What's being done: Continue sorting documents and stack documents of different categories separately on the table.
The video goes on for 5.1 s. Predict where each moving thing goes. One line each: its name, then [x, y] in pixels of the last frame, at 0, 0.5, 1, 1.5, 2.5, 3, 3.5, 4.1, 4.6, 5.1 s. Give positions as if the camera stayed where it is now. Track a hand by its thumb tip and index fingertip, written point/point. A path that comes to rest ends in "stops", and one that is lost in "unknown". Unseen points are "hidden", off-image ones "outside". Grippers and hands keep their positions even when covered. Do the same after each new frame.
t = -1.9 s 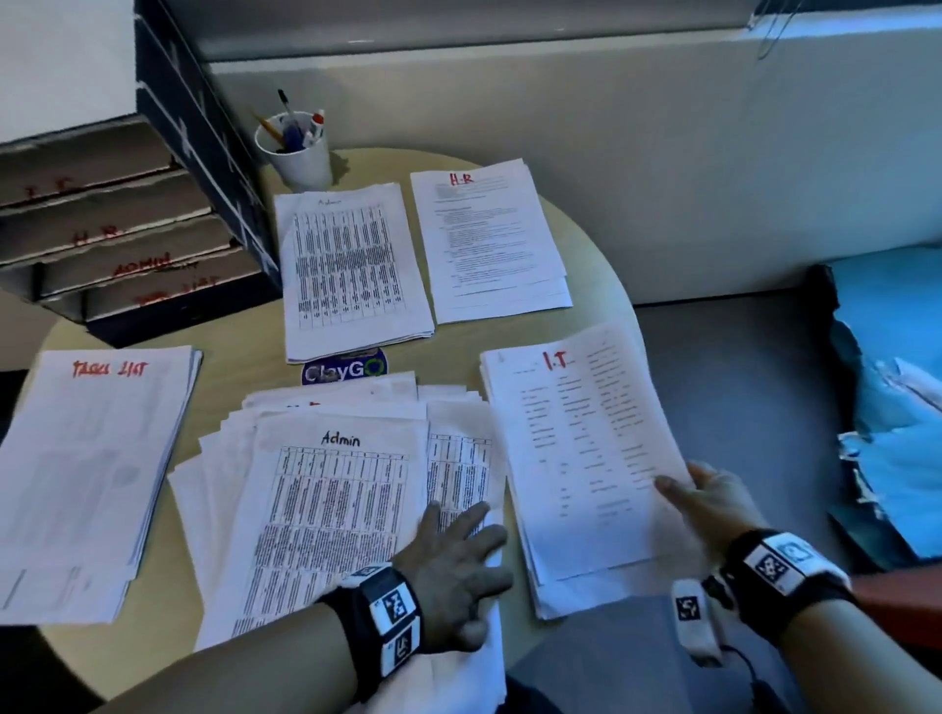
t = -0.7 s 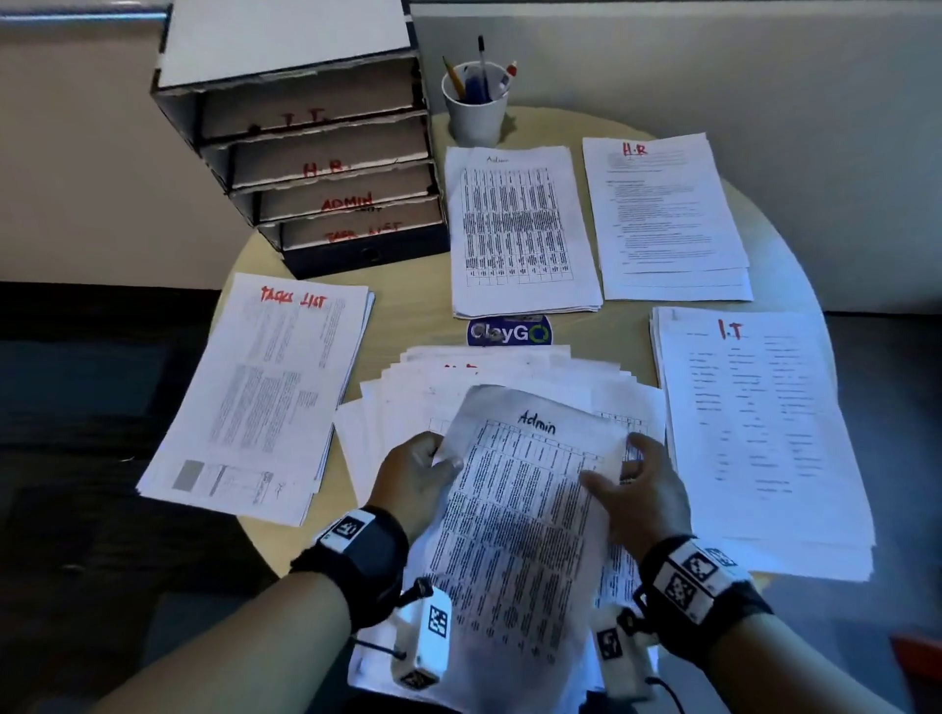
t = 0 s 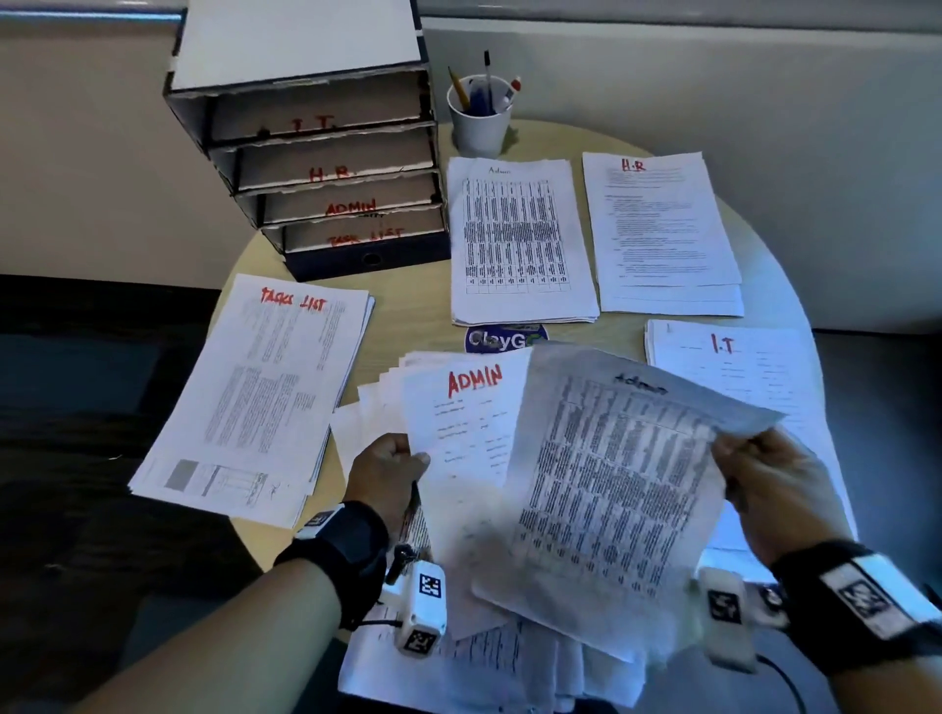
bunch of printed sheets headed Admin: [611, 501] [590, 553] [590, 567] [595, 590] [572, 556] [566, 530] [590, 527] [600, 569] [562, 580] [561, 534]
left hand: [424, 459]/[425, 461] [461, 472]/[482, 461] [466, 436]/[469, 400] [465, 393]/[459, 399] [468, 386]/[449, 397] [474, 373]/[477, 382] [460, 356]/[458, 366] [447, 404]/[444, 410] [403, 372]/[406, 384] [434, 435]/[435, 438]
right hand: [707, 438]/[714, 439] [655, 477]/[657, 471] [653, 504]/[667, 452] [654, 514]/[647, 497] [628, 481]/[620, 455] [626, 455]/[626, 432] [661, 443]/[657, 428] [648, 464]/[647, 461] [605, 490]/[598, 485] [628, 448]/[616, 433]

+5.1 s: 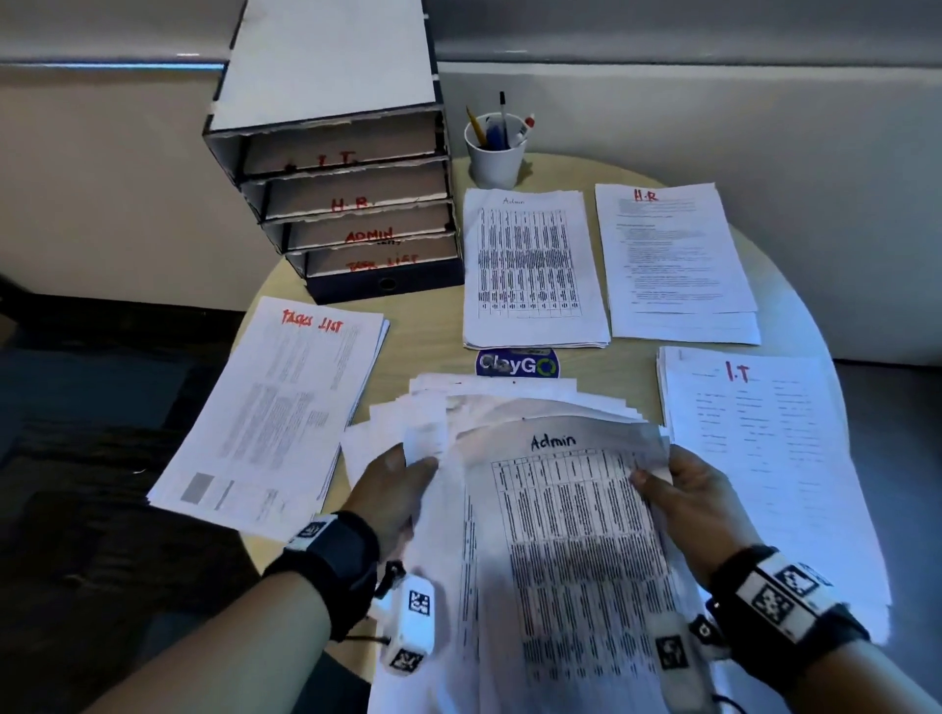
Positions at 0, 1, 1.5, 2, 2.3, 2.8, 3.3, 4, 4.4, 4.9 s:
bunch of printed sheets headed Admin: [567, 562] [584, 601] [595, 626] [591, 623] [587, 625] [583, 629] [569, 626] [542, 570] [532, 572] [521, 579]
left hand: [441, 455]/[442, 459] [447, 476]/[435, 427] [448, 476]/[437, 408] [450, 480]/[433, 432] [446, 479]/[435, 440] [449, 496]/[440, 432] [470, 540]/[468, 530] [422, 433]/[435, 443] [471, 493]/[452, 463] [509, 465]/[528, 449]

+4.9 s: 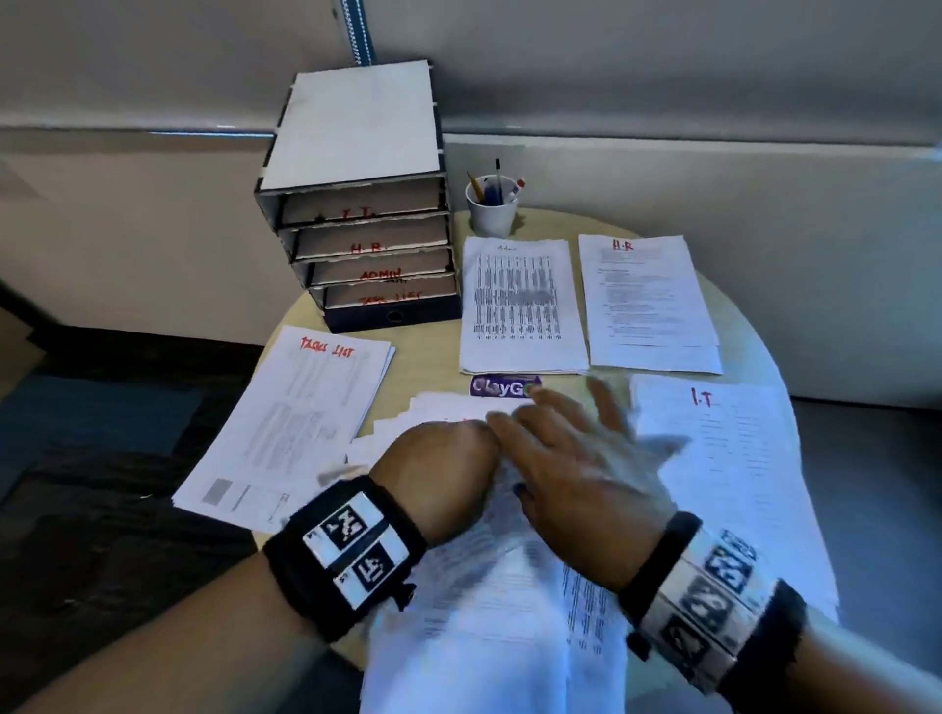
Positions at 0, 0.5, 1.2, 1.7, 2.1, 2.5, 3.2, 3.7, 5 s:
bunch of printed sheets headed Admin: [493, 545] [491, 440] [489, 455] [428, 362] [506, 420] [486, 446] [508, 377] [498, 418] [580, 407]
left hand: [486, 454]/[503, 443] [425, 439]/[397, 440] [450, 454]/[439, 423] [382, 392]/[395, 392] [364, 425]/[363, 396] [370, 471]/[367, 448] [396, 341]/[341, 277] [448, 437]/[446, 406] [433, 376]/[433, 349]
right hand: [525, 476]/[502, 416] [576, 441]/[577, 433] [546, 457]/[558, 435] [557, 469]/[558, 450] [614, 434]/[613, 414] [600, 461]/[605, 438] [579, 405]/[582, 398] [551, 447]/[560, 425] [661, 379]/[671, 390]

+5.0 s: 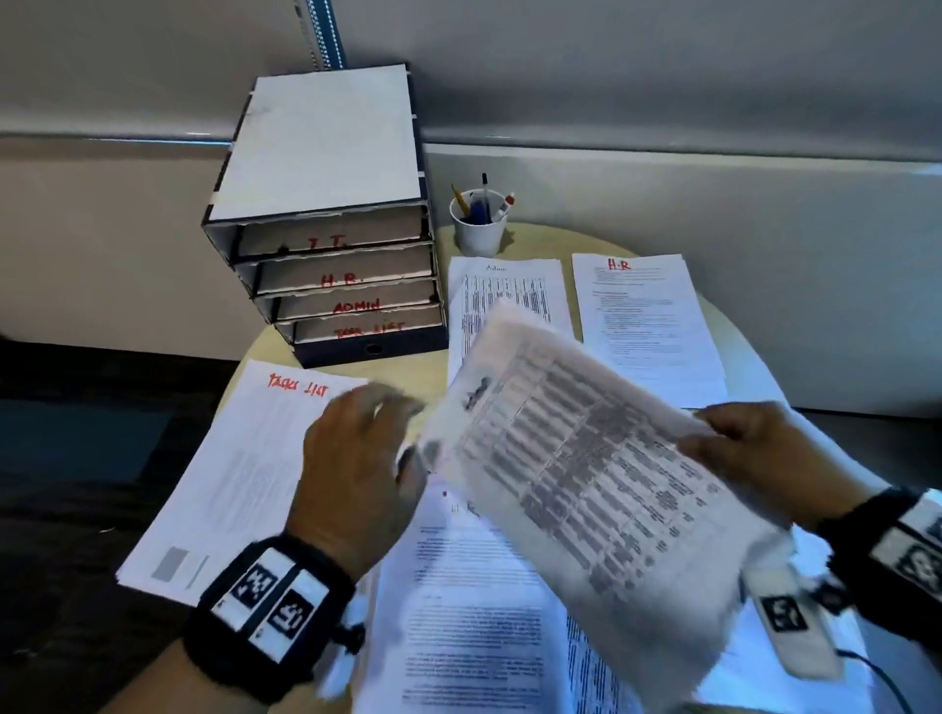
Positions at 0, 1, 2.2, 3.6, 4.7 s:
bunch of printed sheets headed Admin: [596, 493] [508, 337] stops
bunch of printed sheets headed H.R.: [471, 626] [471, 626] [533, 647] [525, 674] [530, 696]
left hand: [419, 452]/[419, 415] [431, 618]/[414, 539] [447, 564]/[435, 557] [443, 561]/[448, 556] [446, 629]/[447, 619]
right hand: [683, 445]/[696, 461] [554, 334]/[578, 332] [614, 576]/[631, 559] [581, 566]/[575, 520] [615, 637]/[615, 640]

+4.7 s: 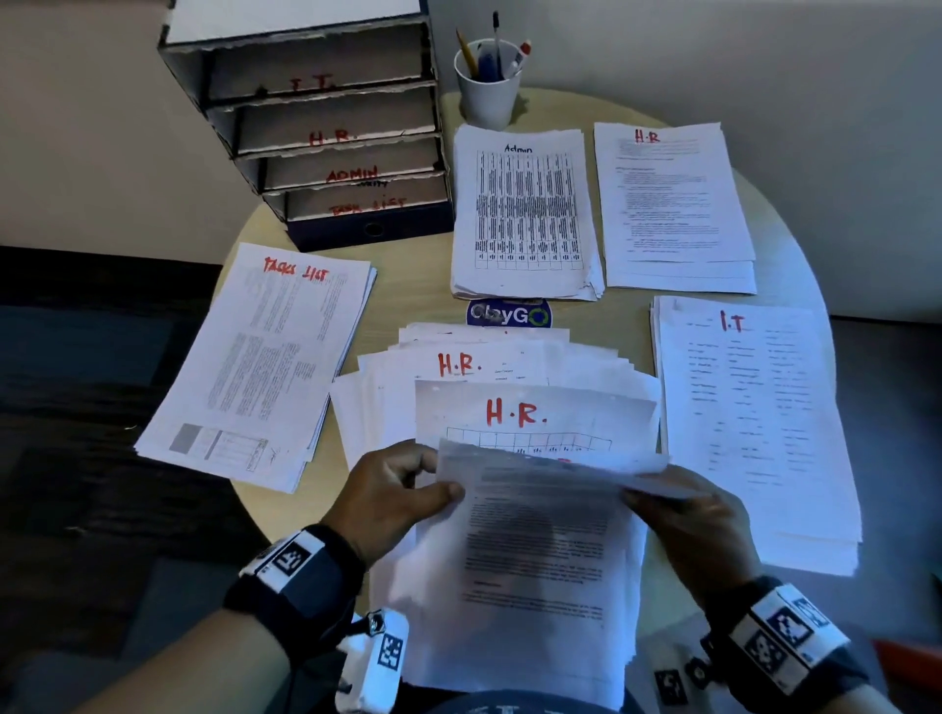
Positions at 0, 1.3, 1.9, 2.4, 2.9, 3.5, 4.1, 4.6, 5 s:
bunch of printed sheets headed H.R.: [533, 556] [557, 562] [554, 550] [551, 553] [552, 567] [529, 510] [512, 452] [514, 424] [545, 266]
left hand: [458, 486]/[458, 477] [435, 411]/[414, 394] [459, 456]/[477, 438] [435, 400]/[411, 359] [466, 440]/[466, 441] [416, 355]/[429, 356] [459, 403]/[467, 395] [381, 376]/[317, 317] [452, 331]/[442, 307]
right hand: [621, 497]/[622, 498] [634, 503]/[634, 502] [633, 480]/[630, 468] [623, 497]/[617, 477] [629, 486]/[609, 468] [587, 454]/[585, 440] [563, 406]/[575, 318] [618, 395]/[632, 402] [594, 347]/[604, 342]

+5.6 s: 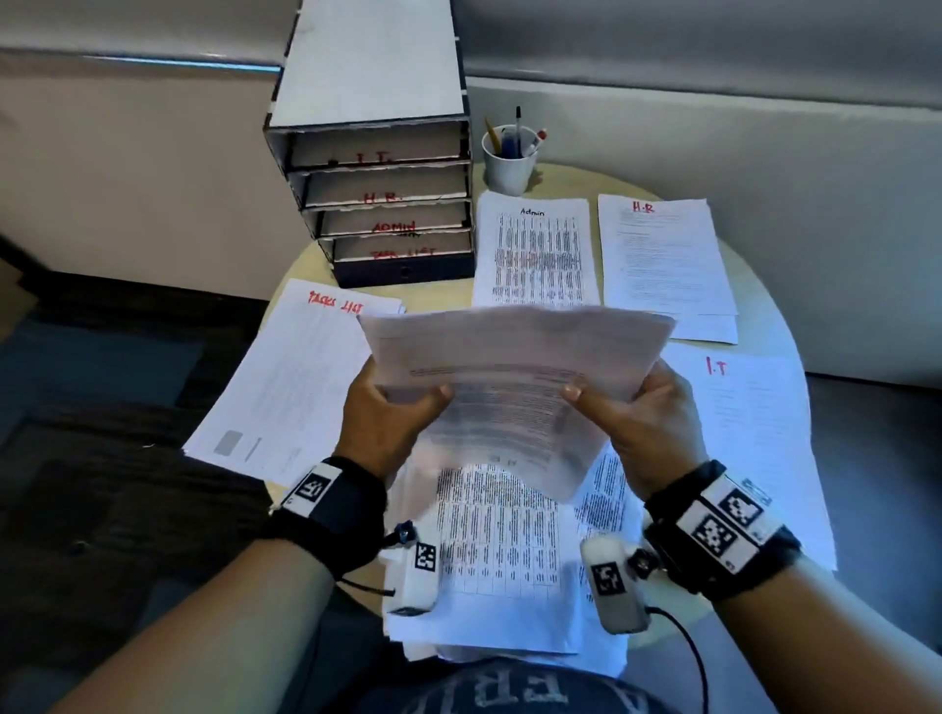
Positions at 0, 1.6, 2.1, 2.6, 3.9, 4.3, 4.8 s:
bunch of printed sheets headed H.R.: [508, 390] [624, 416] [642, 326] [654, 265] stops
bunch of printed sheets headed Task List: [493, 533] [493, 533] [493, 533] [493, 533] [496, 464] [517, 500] [529, 470]
left hand: [456, 390]/[428, 357] [515, 328]/[531, 279] unknown
right hand: [565, 388]/[580, 365] [698, 363]/[703, 379] unknown

